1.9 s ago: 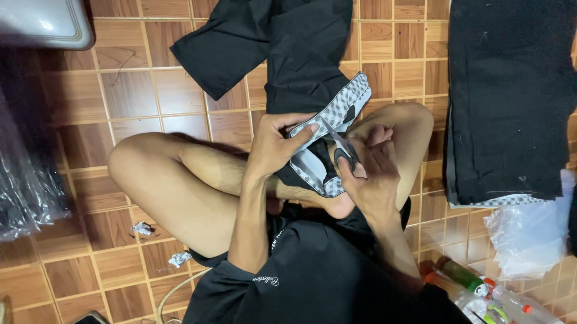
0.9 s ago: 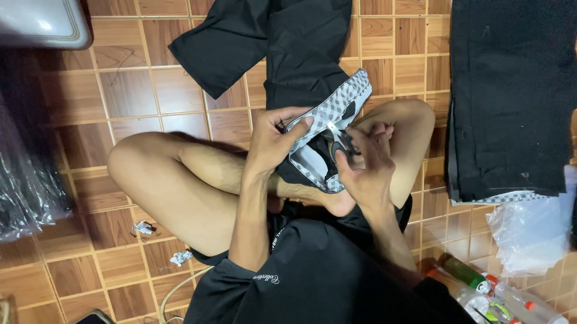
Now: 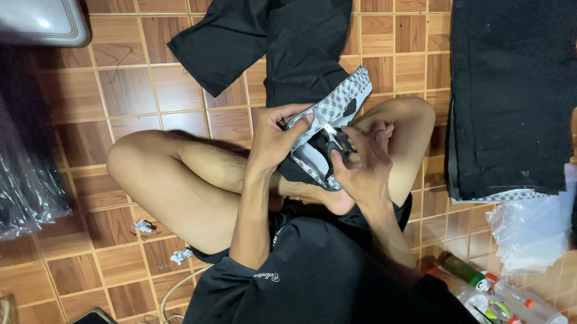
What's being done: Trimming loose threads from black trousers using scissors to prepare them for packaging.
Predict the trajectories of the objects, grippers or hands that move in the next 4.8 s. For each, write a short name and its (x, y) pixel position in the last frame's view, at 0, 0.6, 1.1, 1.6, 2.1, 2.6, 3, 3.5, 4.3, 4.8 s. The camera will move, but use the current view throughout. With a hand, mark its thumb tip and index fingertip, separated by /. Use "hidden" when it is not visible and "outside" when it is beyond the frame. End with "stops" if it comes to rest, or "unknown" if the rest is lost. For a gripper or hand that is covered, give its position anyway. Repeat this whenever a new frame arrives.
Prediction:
black trousers with checkered waistband lining: (302, 76) (301, 73) (301, 75) (301, 75) (299, 76) (300, 76) (305, 73) (318, 79) (307, 76) (307, 75)
black-handled scissors: (334, 139) (348, 138) (341, 142) (345, 139) (346, 145) (365, 136) (338, 102) (386, 69) (348, 152) (353, 147)
left hand: (312, 120)/(315, 106) (305, 116)/(307, 102) (306, 116)/(308, 103) (310, 118)/(311, 104) (312, 119)/(312, 105) (318, 132)/(316, 104) (310, 148)/(329, 108) (306, 149)/(309, 140) (315, 123)/(316, 106) (314, 119)/(318, 107)
right hand: (331, 144)/(342, 126) (341, 157)/(357, 135) (340, 154)/(352, 139) (339, 153)/(352, 136) (345, 160)/(355, 144) (355, 149)/(369, 130) (335, 117)/(340, 92) (375, 87)/(391, 65) (356, 160)/(340, 144) (354, 162)/(340, 146)

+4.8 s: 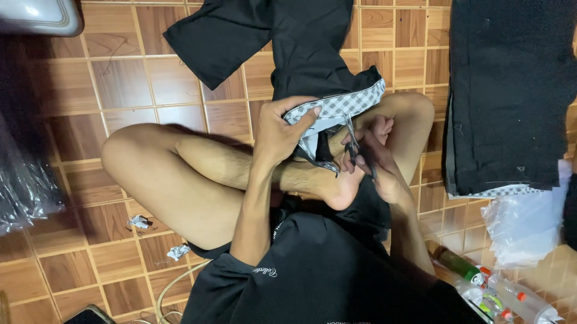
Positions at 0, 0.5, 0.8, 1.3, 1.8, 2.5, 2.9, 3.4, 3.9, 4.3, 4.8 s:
black-handled scissors: (354, 144) (352, 145) (345, 150) (348, 143) (345, 141) (348, 141) (380, 132) (368, 134) (339, 134) (331, 136) (349, 138)
left hand: (316, 115)/(319, 104) (318, 118)/(318, 107) (322, 117)/(318, 107) (324, 123)/(319, 114) (323, 122)/(318, 112) (323, 124)/(318, 114) (319, 117)/(315, 101) (309, 116)/(315, 111) (302, 110)/(306, 113) (307, 111)/(311, 113) (259, 89)/(267, 94)
right hand: (356, 159)/(341, 143) (354, 159)/(339, 143) (350, 164)/(335, 147) (364, 155)/(343, 130) (361, 155)/(342, 131) (361, 153)/(346, 134) (392, 144)/(365, 131) (373, 145)/(359, 133) (334, 151)/(354, 126) (333, 147)/(343, 131) (347, 143)/(358, 125)

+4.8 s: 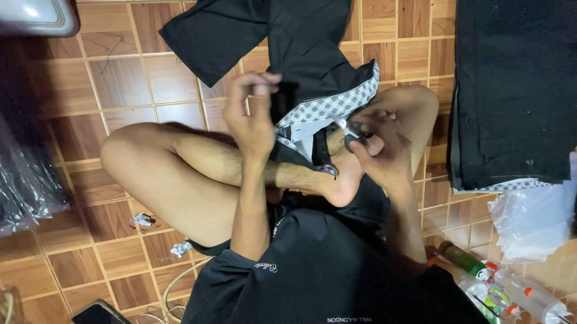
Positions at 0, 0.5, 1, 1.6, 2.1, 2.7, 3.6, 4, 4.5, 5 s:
black trousers with checkered waistband lining: (307, 68) (306, 66) (340, 68) (330, 69) (300, 57) (294, 46) (289, 82) (284, 79) stops
black-handled scissors: (349, 131) (330, 94) (477, 36) (470, 37) (457, 54) (301, 140) (366, 85) (332, 90) (345, 82) (319, 91)
left hand: (255, 82)/(263, 88) (300, 139)/(288, 108) (282, 131)/(289, 115) (248, 102)/(259, 114) (262, 148)/(267, 86) (240, 133)/(273, 66) (258, 142)/(242, 168) (296, 133)/(295, 112) (300, 114)/(297, 103) (297, 99)/(297, 103)
right hand: (347, 137)/(358, 119) (333, 107)/(333, 79) (458, 46)/(484, 19) (454, 48)/(474, 31) (423, 70)/(434, 47) (294, 145)/(303, 118) (346, 107)/(350, 78) (315, 109)/(317, 69) (327, 101)/(332, 72) (311, 110)/(314, 71)

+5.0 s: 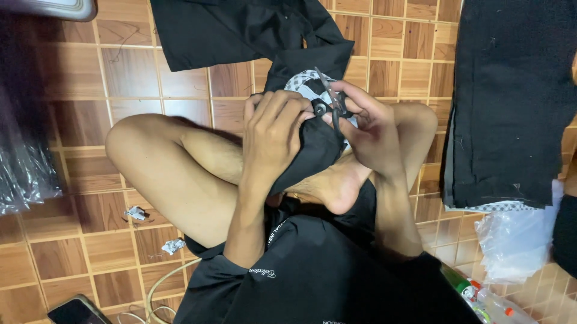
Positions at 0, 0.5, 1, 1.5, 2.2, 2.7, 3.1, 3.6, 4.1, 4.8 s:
black trousers with checkered waistband lining: (302, 85) (301, 86) (303, 87) (302, 87) (304, 88) (307, 87) (309, 87) (308, 86) (307, 86) (332, 91)
black-handled scissors: (333, 102) (379, 151) (336, 150) (367, 155) (382, 106) (399, 104) (399, 104) (408, 102) (378, 120) (474, 75)
left hand: (314, 108)/(312, 111) (319, 105)/(322, 114) (319, 108)/(323, 118) (306, 99)/(311, 108) (227, 84)/(202, 56) (288, 123)/(295, 119) (285, 119)/(291, 120) (281, 117)/(286, 118) (282, 106)/(289, 105) (294, 123)/(298, 126)
right hand: (323, 119)/(329, 83) (389, 160)/(346, 139) (351, 159)/(319, 156) (375, 163)/(380, 121) (352, 117)/(368, 100) (369, 109)/(388, 96) (369, 111)/(382, 96) (392, 108)/(390, 91) (353, 133)/(363, 108) (438, 73)/(462, 56)

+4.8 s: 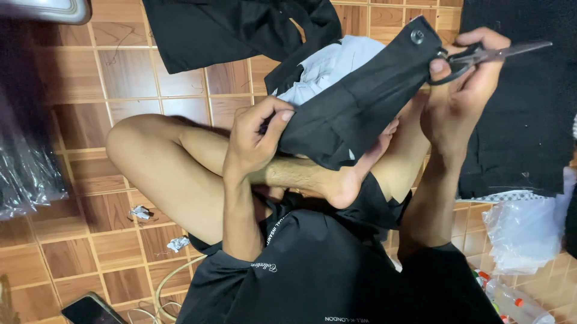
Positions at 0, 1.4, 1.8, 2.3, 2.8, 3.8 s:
black trousers with checkered waistband lining: (325, 81) (297, 76) (297, 74) (299, 69) stops
black-handled scissors: (473, 58) (329, 102) (360, 83) (372, 96) (323, 119) (366, 80)
left hand: (287, 116)/(291, 118) (297, 121)/(310, 95) (323, 105)/(318, 87) (305, 85)/(308, 84) (280, 74)/(284, 75) (277, 82)/(287, 96)
right hand: (435, 57)/(460, 37) (312, 104)/(323, 88) (328, 88)/(348, 76) (349, 100)/(367, 67) (344, 124)/(304, 123) (333, 91)/(343, 50)

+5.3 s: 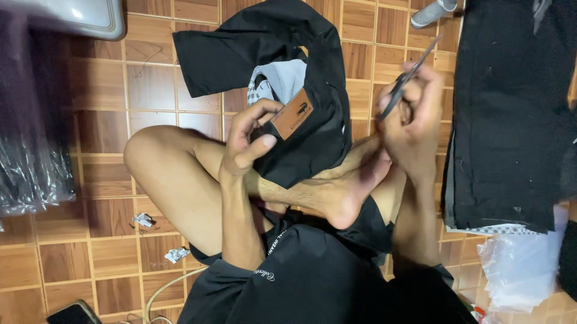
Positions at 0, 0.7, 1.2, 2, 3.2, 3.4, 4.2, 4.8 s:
black trousers with checkered waistband lining: (305, 95) (305, 92) (307, 89) (308, 90) (296, 94) (290, 93) stops
black-handled scissors: (402, 83) (334, 143) (338, 145) (319, 165) (315, 170) (307, 170) (293, 161) (321, 122)
left hand: (275, 137)/(285, 116) (295, 122)/(293, 108) (296, 123)/(292, 110) (304, 115)/(297, 108) (271, 103)/(273, 105) (253, 98)/(258, 103) (258, 101)/(255, 96) (278, 107)/(279, 105)
right hand: (384, 95)/(408, 63) (317, 155)/(329, 131) (322, 159)/(331, 136) (332, 176)/(301, 160) (322, 177)/(302, 172) (312, 177)/(294, 171) (290, 175)/(292, 152) (305, 121)/(327, 105)

